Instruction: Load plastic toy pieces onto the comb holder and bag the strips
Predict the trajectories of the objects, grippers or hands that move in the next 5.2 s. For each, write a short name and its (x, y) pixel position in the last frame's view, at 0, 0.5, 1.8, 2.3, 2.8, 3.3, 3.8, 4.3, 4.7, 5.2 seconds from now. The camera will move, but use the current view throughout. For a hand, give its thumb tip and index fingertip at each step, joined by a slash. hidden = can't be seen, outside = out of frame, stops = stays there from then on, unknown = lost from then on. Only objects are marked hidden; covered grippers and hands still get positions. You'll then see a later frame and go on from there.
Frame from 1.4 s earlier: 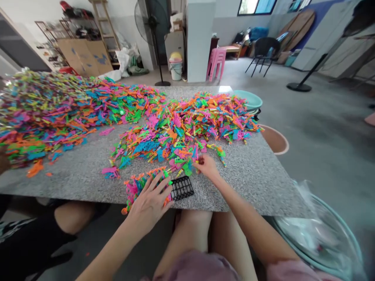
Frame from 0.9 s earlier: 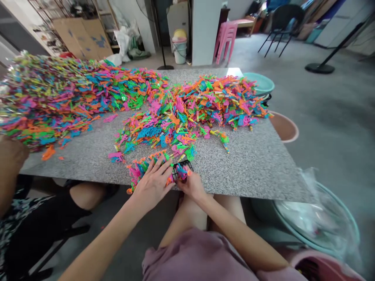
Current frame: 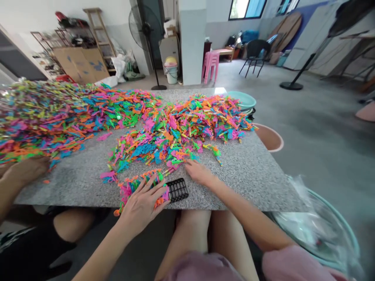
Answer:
black comb holder with toy strip: (154, 194) (153, 195) (152, 195) (152, 196) (152, 196) (150, 193) (149, 194) (146, 193) (145, 195) (147, 191)
green and blue toy piece: hidden (193, 162) (164, 182) hidden hidden hidden hidden hidden hidden hidden
green and orange toy piece: (214, 151) (214, 151) (214, 151) (215, 151) (217, 156) (194, 176) (173, 190) (177, 184) (167, 192) hidden
pink and green toy piece: hidden hidden hidden hidden hidden hidden hidden hidden (196, 146) (208, 148)
left hand: (166, 199)/(168, 188) (164, 201)/(167, 189) (161, 215)/(161, 184) unknown
right hand: (188, 170)/(185, 171) (190, 173)/(193, 174) (180, 177)/(175, 165) (216, 161)/(220, 158) (215, 167)/(214, 168) (192, 191)/(197, 190) (170, 200)/(171, 197) (170, 197)/(172, 195) (175, 196)/(171, 192) (213, 160)/(212, 160)

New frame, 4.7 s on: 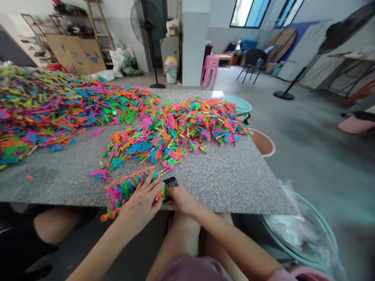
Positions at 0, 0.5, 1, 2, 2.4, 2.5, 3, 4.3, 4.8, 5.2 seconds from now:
pink and green toy piece: (195, 146) (207, 149) (177, 172) hidden hidden hidden hidden hidden hidden hidden
pink and green toy piece: hidden (197, 145) (197, 145) (196, 147) (201, 155) (191, 172) (164, 189) hidden hidden hidden
right hand: (171, 196)/(167, 192) (210, 161)/(209, 161) (167, 181)/(166, 178) (188, 161)/(183, 156) (197, 167)/(196, 157) (185, 182)/(187, 172) (168, 201)/(166, 196) (184, 164)/(179, 165) (202, 171)/(208, 163) (208, 168)/(210, 166)

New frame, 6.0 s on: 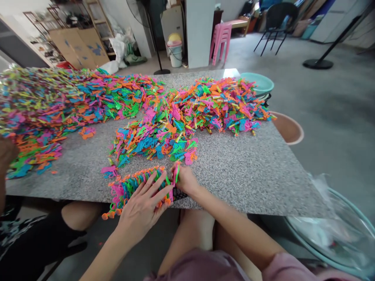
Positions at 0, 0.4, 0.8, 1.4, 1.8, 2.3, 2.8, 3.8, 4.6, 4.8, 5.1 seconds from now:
pink and orange toy piece: (190, 156) (190, 156) (197, 154) (186, 178) (173, 188) (170, 186) hidden hidden hidden hidden hidden
green and blue toy piece: hidden hidden hidden (177, 160) (177, 160) (177, 160) (176, 153) (182, 168) (167, 172) hidden hidden
left hand: (167, 200)/(173, 186) (168, 195)/(172, 187) (172, 200)/(172, 190) (168, 202)/(172, 190) (168, 201)/(174, 182) (169, 198)/(173, 174) (170, 196)/(173, 190) (164, 198)/(172, 190) (169, 199)/(171, 192) (169, 200)/(172, 190) (169, 200)/(172, 187)
right hand: (174, 180)/(171, 174) (167, 180)/(163, 176) (195, 164)/(191, 161) (180, 192)/(181, 190) (174, 196)/(172, 188) (174, 193)/(172, 189) (183, 166)/(178, 165) (174, 179)/(175, 172) (168, 177)/(164, 176) (184, 163)/(176, 159) (188, 160)/(191, 151)

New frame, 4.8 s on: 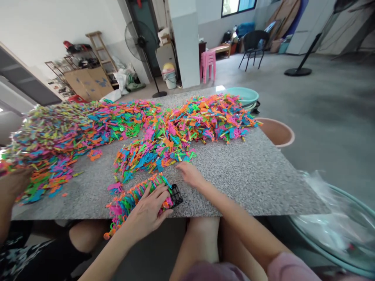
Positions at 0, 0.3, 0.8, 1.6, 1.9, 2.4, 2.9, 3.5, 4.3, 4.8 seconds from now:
black comb holder with toy strip: (144, 202) (144, 201) (144, 203) (142, 204) (142, 207) (141, 204) (142, 205) (143, 204) (137, 205) (138, 205)
green and blue toy piece: (187, 158) (185, 161) (191, 179) (178, 193) (170, 193) hidden hidden hidden hidden hidden
pink and green toy piece: hidden hidden hidden (190, 156) (190, 156) (188, 150) (196, 179) (172, 180) hidden hidden
blue and green toy piece: hidden hidden hidden (176, 156) (176, 156) (176, 156) (176, 156) (176, 156) (160, 165) (192, 158)
left hand: (169, 208)/(171, 198) (170, 208)/(172, 196) (168, 211)/(171, 196) (172, 216)/(171, 187) (173, 214)/(169, 180) (170, 210)/(174, 193) (169, 216)/(172, 205) (169, 212)/(171, 205) (165, 214)/(170, 200) (166, 217)/(173, 197)
right hand: (182, 173)/(175, 170) (186, 170)/(189, 161) (185, 170)/(185, 173) (178, 201)/(178, 198) (176, 199)/(173, 196) (191, 161)/(186, 158) (200, 167)/(198, 169) (173, 191)/(170, 188) (167, 171)/(163, 164) (201, 162)/(193, 161)

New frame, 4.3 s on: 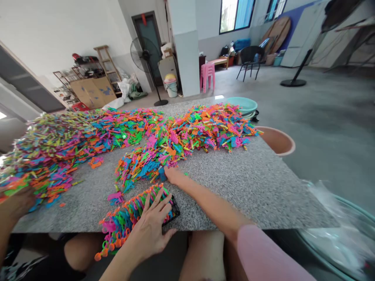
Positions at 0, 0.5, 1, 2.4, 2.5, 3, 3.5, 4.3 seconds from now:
black comb holder with toy strip: (139, 217) (141, 217) (142, 215) (141, 215) (141, 214) (140, 218) (143, 209) (152, 210)
blue and green toy piece: (163, 174) (196, 168) (192, 171) (181, 205) (178, 205) (165, 204) hidden hidden
pink toy piece: hidden hidden hidden hidden hidden hidden (186, 170) (198, 196)
left hand: (169, 228)/(174, 212) (170, 231)/(177, 209) (169, 231)/(175, 213) (173, 230)/(175, 210) (174, 229)/(174, 204) (170, 234)/(177, 207) (172, 230)/(180, 203) (180, 227)/(187, 212)
right hand: (170, 180)/(166, 173) (205, 172)/(197, 171) (203, 178)/(200, 173) (182, 214)/(182, 215) (182, 215)/(180, 215) (184, 195)/(179, 193) (198, 170)/(193, 170) (194, 200)/(190, 195)

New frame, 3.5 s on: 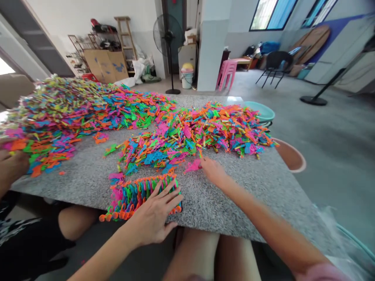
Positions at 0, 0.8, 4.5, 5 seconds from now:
black comb holder with toy strip: (145, 197) (156, 200) (210, 219) (211, 277)
clear plastic bag: hidden hidden (195, 156) (209, 205)
pink toy piece: (193, 165) (201, 194) hidden hidden
left hand: (172, 224)/(185, 199) (182, 223)/(191, 210) unknown
right hand: (205, 169)/(200, 167) (196, 198)/(192, 192) (205, 178)/(204, 181) unknown

